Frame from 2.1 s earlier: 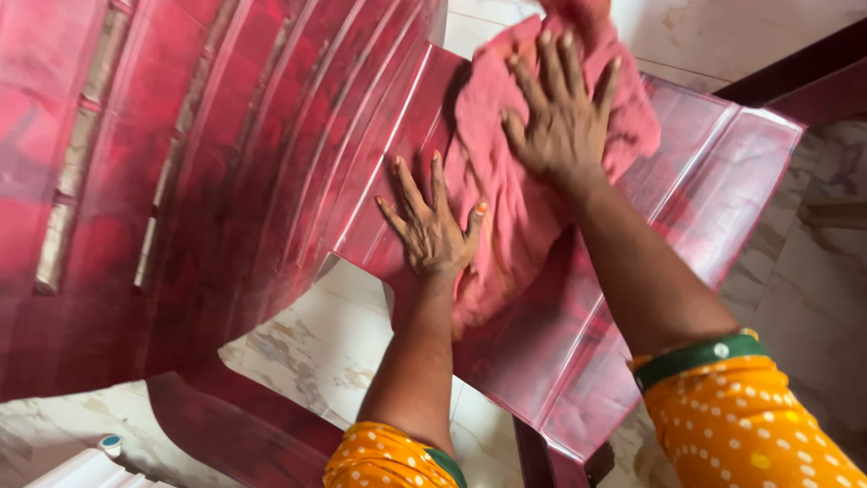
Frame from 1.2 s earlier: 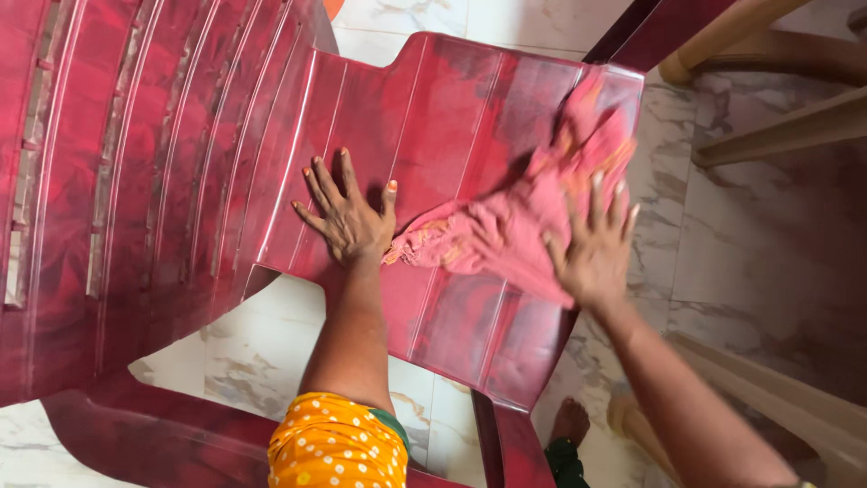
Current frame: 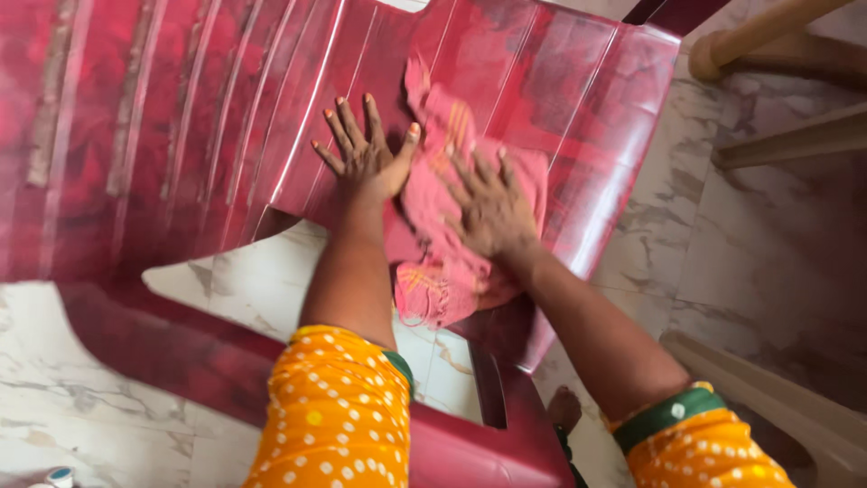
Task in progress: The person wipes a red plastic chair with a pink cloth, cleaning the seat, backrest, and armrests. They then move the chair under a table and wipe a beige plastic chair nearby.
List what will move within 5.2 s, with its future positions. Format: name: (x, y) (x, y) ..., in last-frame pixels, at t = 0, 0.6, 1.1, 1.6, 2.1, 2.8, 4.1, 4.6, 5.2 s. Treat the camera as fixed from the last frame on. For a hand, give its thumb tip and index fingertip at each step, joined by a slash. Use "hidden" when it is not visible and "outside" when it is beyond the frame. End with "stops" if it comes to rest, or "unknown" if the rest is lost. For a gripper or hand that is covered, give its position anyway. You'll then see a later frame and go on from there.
pink cloth: (454, 210) (484, 239) (409, 216) (394, 263) (449, 310) (398, 261) (534, 272) (578, 195) (582, 159)
left hand: (417, 130)/(363, 96) (373, 173)/(376, 117) (360, 158)/(345, 106) (375, 155)/(347, 93) (363, 154)/(346, 99) (359, 152)/(334, 101) (430, 181)/(446, 155) (500, 181)/(530, 144) (495, 184)/(526, 156)
right hand: (444, 220)/(439, 166) (456, 223)/(453, 179) (372, 166)/(371, 118) (340, 259)/(335, 219) (477, 356)/(434, 336) (366, 248)/(353, 213) (536, 306)/(569, 267) (619, 151)/(700, 114) (639, 120)/(672, 111)

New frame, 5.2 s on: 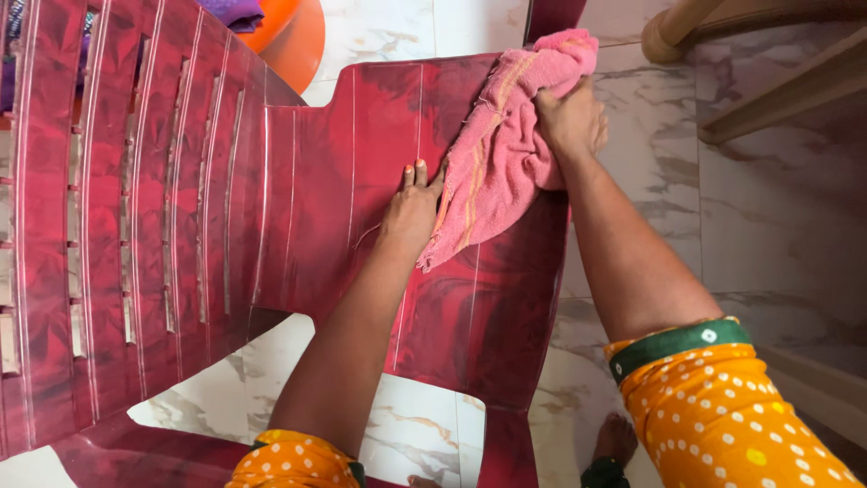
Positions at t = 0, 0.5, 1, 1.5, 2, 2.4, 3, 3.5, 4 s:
pink cloth: (501, 146) (502, 217) (476, 311) (366, 278) (311, 465) (213, 404) (173, 353) (250, 398) (329, 438)
left hand: (420, 194)/(444, 158) (423, 190)/(445, 154) (447, 233)/(438, 230) (227, 348)/(187, 320) (250, 400)/(185, 367) (205, 410)/(163, 371) (115, 449)/(96, 424) (252, 405)/(197, 364) (276, 376)/(240, 331)
right hand: (541, 92)/(580, 72) (538, 223)/(572, 221) (495, 354)/(510, 358) (413, 337)/(399, 307) outside/(338, 454) (233, 459)/(199, 405) (155, 407)/(145, 375) (290, 455)/(242, 422) outside/(321, 444)

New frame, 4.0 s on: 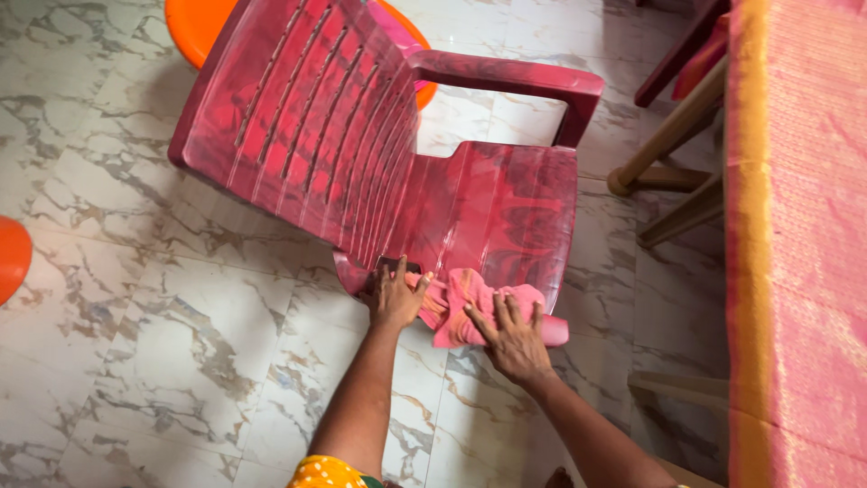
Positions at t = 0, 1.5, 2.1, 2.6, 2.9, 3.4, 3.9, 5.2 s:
pink cloth: (471, 305) (548, 306) (524, 248) (379, 215) (258, 101) (282, 94) outside (347, 25)
left hand: (430, 276)/(400, 253) (527, 290)/(517, 251) (510, 299)/(511, 290) (335, 236)/(352, 216) (128, 157)/(156, 147) (193, 34)/(181, 20) (293, 24)/outside (292, 15)/outside
right hand: (486, 346)/(470, 303) (567, 304)/(555, 311) (562, 266)/(553, 235) (391, 204)/(419, 140) (251, 121)/(225, 58) (268, 105)/(257, 102) outside (334, 27)/outside

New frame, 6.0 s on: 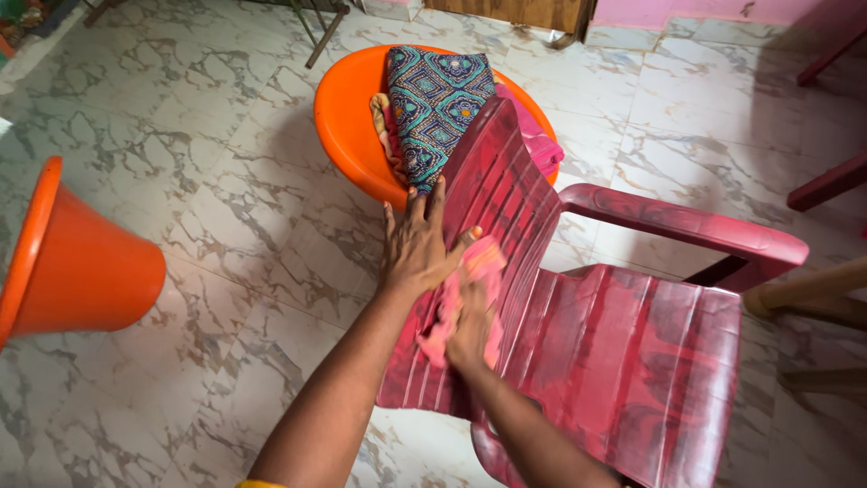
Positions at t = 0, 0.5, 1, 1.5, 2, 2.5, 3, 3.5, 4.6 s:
pink cloth: (463, 301) (512, 149) (545, 248) (529, 167) (533, 287) (539, 257) (487, 197) (460, 294) (488, 337)
left hand: (478, 232)/(434, 173) (481, 229)/(434, 165) (483, 233)/(435, 167) (477, 124)/(460, 84) (474, 139)/(461, 96) (477, 139)/(461, 99) (483, 142)/(467, 129) (472, 243)/(472, 193) (465, 250)/(453, 209)
right hand: (452, 307)/(461, 268) (511, 151)/(531, 116) (559, 231)/(553, 228) (507, 186)/(514, 164) (553, 259)/(539, 259) (534, 244)/(546, 238) (468, 221)/(479, 198) (436, 302)/(465, 280) (493, 312)/(495, 299)

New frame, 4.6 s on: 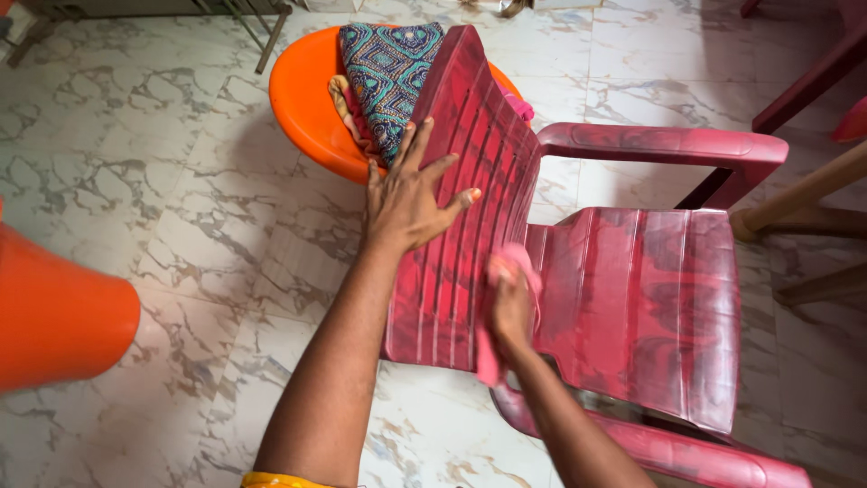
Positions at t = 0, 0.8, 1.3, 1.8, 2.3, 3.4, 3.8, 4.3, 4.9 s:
pink cloth: (505, 298) (448, 293) (508, 295) (537, 211) (528, 305) (608, 279) (546, 359) (447, 436) outside
red plastic armchair: (518, 271) (518, 271) (518, 271) (518, 271) (518, 271) (533, 290) (533, 287) (539, 300) (594, 389)
left hand: (475, 199)/(451, 159) (467, 187)/(442, 158) (472, 194)/(449, 165) (461, 219)/(441, 188) (463, 213)/(445, 192) (422, 173)/(416, 186) (423, 229)/(383, 192) (423, 301)/(395, 276) outside
right hand: (507, 270)/(504, 258) (434, 286)/(449, 254) (512, 284)/(529, 274) (542, 185)/(549, 182) (534, 284)/(527, 291) (636, 266)/(623, 257) (592, 287)/(566, 283) (392, 466)/(434, 359) outside

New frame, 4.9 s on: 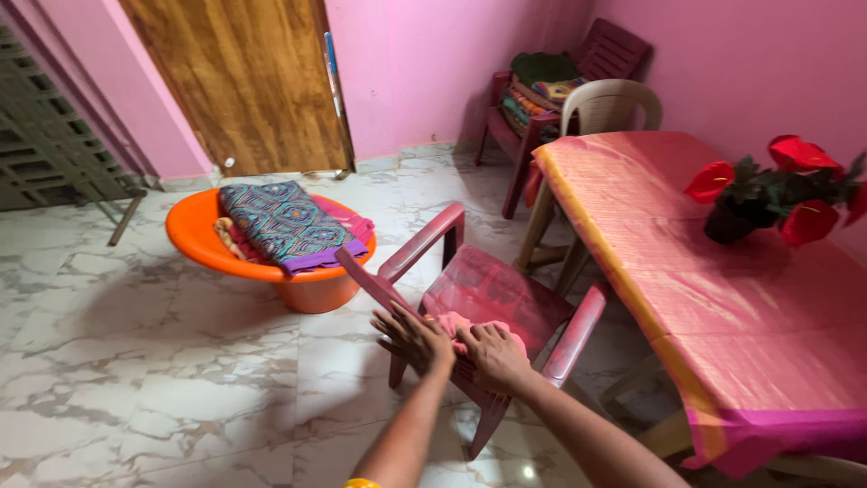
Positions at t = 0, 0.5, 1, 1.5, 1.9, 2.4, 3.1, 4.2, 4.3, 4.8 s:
pink cloth: (471, 336) (478, 333) (523, 337) (575, 259) (545, 166) (501, 81) (520, 116) (478, 121) (503, 122) (484, 119)
red plastic armchair: (461, 336) (467, 332) (470, 331) (467, 345) (468, 299) (452, 245) (461, 241) (454, 242) stops
left hand: (426, 316)/(391, 302) (403, 295)/(403, 291) (438, 319)/(433, 323) (457, 293)/(454, 289) (471, 189)/(451, 177) (456, 101)/(424, 111) (464, 88)/(433, 100) (459, 73)/(441, 96) stops
right hand: (472, 370)/(460, 331) (463, 359)/(463, 333) (525, 363)/(507, 330) (565, 293)/(554, 263) (548, 166)/(537, 157) (520, 101)/(519, 71) (547, 97)/(564, 92) (486, 98)/(499, 100) (511, 99)/(528, 103) (466, 100)/(494, 100)

